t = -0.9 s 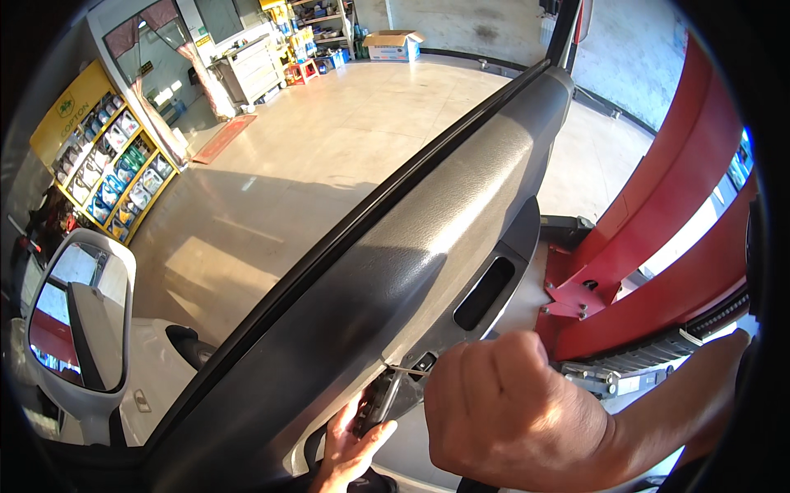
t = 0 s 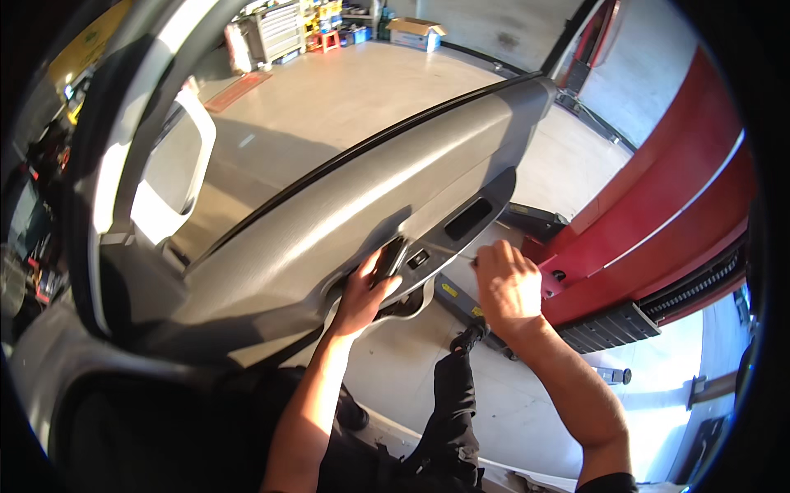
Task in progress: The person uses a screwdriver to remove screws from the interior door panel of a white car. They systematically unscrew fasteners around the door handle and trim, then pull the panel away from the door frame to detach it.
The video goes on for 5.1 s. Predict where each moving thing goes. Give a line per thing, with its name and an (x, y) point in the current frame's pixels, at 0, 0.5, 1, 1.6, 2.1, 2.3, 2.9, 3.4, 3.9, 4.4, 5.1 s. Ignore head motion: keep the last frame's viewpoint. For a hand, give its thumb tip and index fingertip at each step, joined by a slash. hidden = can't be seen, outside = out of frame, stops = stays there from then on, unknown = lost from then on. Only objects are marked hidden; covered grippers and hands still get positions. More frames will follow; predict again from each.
black interior door handle: (389, 260) (386, 257) (386, 263) (385, 259) (386, 259) (390, 257) (394, 247) (393, 247) hidden hidden (321, 282)
screwdriver with red and black handle: (475, 263) (456, 240) (451, 221) (480, 209) (468, 211) (456, 226) stops
left hand: (395, 280)/(386, 246) (398, 276)/(389, 240) (396, 281)/(386, 248) (398, 280)/(386, 244) (397, 277)/(386, 245) (403, 277)/(390, 245) (408, 266)/(404, 241) (406, 265)/(399, 245) (284, 272)/(267, 260) (314, 265)/(304, 251) (310, 294)/(315, 264)
right hand: (474, 275)/(476, 264) (488, 244)/(490, 237) (482, 213)/(484, 208) (510, 195)/(503, 188) (492, 200)/(484, 191) (497, 199)/(489, 190) (491, 226)/(483, 203) (411, 430)/(403, 423) (303, 467)/(302, 461) (285, 450)/(285, 445) (335, 440)/(327, 433)

